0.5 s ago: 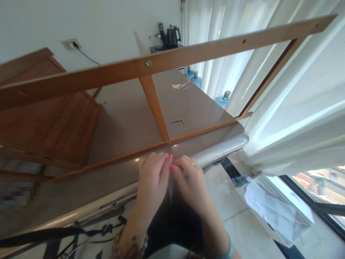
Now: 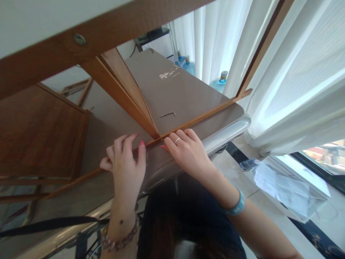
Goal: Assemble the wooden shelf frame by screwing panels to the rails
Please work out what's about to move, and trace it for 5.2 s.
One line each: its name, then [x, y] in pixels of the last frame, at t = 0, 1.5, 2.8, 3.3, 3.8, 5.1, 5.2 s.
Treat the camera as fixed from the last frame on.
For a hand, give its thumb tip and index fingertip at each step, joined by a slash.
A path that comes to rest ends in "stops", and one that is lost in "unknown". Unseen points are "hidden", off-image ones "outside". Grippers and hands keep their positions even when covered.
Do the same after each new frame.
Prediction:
wooden shelf frame with long rails: [67, 47] [62, 52] [70, 74] [64, 71] [73, 56] [55, 40] [60, 46]
small metal screw: [162, 141] [158, 140] [161, 140] [160, 140] [162, 142] [189, 141] [188, 135]
left hand: [142, 145]/[139, 137] [155, 144]/[154, 140] [156, 143]/[158, 138] [157, 143]/[158, 138] [156, 143]/[155, 138] stops
right hand: [165, 144]/[170, 149] [165, 140]/[168, 143] [164, 143]/[172, 141] [164, 143]/[170, 142] [167, 143]/[172, 145] [194, 146]/[191, 145] [194, 140]/[191, 139]

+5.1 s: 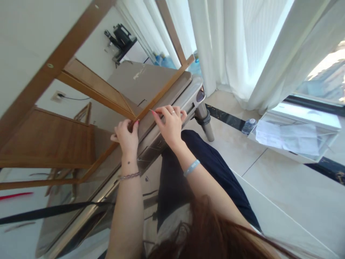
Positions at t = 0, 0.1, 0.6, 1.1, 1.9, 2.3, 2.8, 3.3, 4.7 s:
wooden shelf frame with long rails: [46, 76] [49, 78] [84, 100] [93, 122] [78, 109] [76, 102] [70, 95] [62, 78] [110, 151]
wooden shelf panel: [100, 90] [100, 90] [100, 90] [100, 90] [101, 88] [94, 89] [92, 89] [97, 89] [97, 89]
small metal screw: [150, 110] [147, 106] [94, 78] outside [70, 71] [65, 74] hidden hidden [137, 119]
right hand: [153, 112]/[156, 114] [151, 107]/[154, 109] [126, 88]/[129, 95] outside [56, 70]/[81, 61] outside/[50, 53] [42, 60]/[61, 58] unknown

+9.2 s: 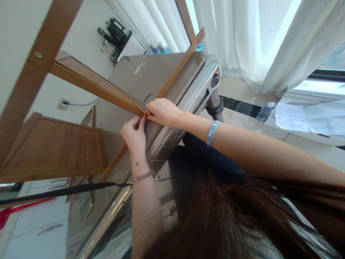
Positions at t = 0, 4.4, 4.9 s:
wooden shelf frame with long rails: [31, 72] hidden [122, 156]

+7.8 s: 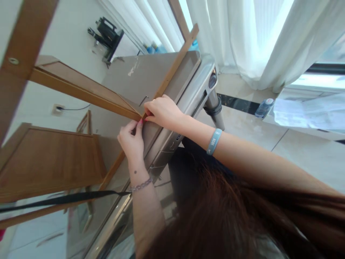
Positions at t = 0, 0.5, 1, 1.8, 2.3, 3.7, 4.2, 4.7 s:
wooden shelf frame with long rails: [11, 79] [56, 104] [75, 111] [91, 118] [95, 122] [110, 127] stops
left hand: [141, 121]/[144, 125] [140, 120]/[146, 124] [141, 120]/[147, 123] [146, 123]/[145, 120] [142, 121]/[148, 123] [153, 127]/[155, 126] stops
right hand: [147, 119]/[150, 115] [149, 119]/[153, 116] [146, 118]/[144, 107] [148, 116]/[152, 111] [150, 120]/[153, 112] [157, 123]/[162, 115] [158, 123]/[161, 115] [159, 121]/[158, 115]

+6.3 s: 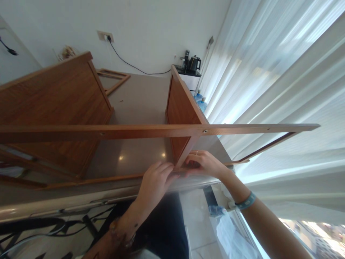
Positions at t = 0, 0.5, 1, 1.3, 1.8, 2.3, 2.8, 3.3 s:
wooden shelf frame with long rails: [148, 132] [148, 131] [149, 131] [151, 128] [154, 123] [153, 121] stops
L-shaped hex key: hidden hidden hidden [200, 178] [181, 179] stops
right hand: [185, 176]/[188, 167] [184, 139]/[180, 140] [193, 138]/[196, 141] [206, 173]/[208, 178] [187, 178]/[186, 185] [187, 177]/[186, 184] [187, 176]/[187, 182] [187, 174]/[187, 179]

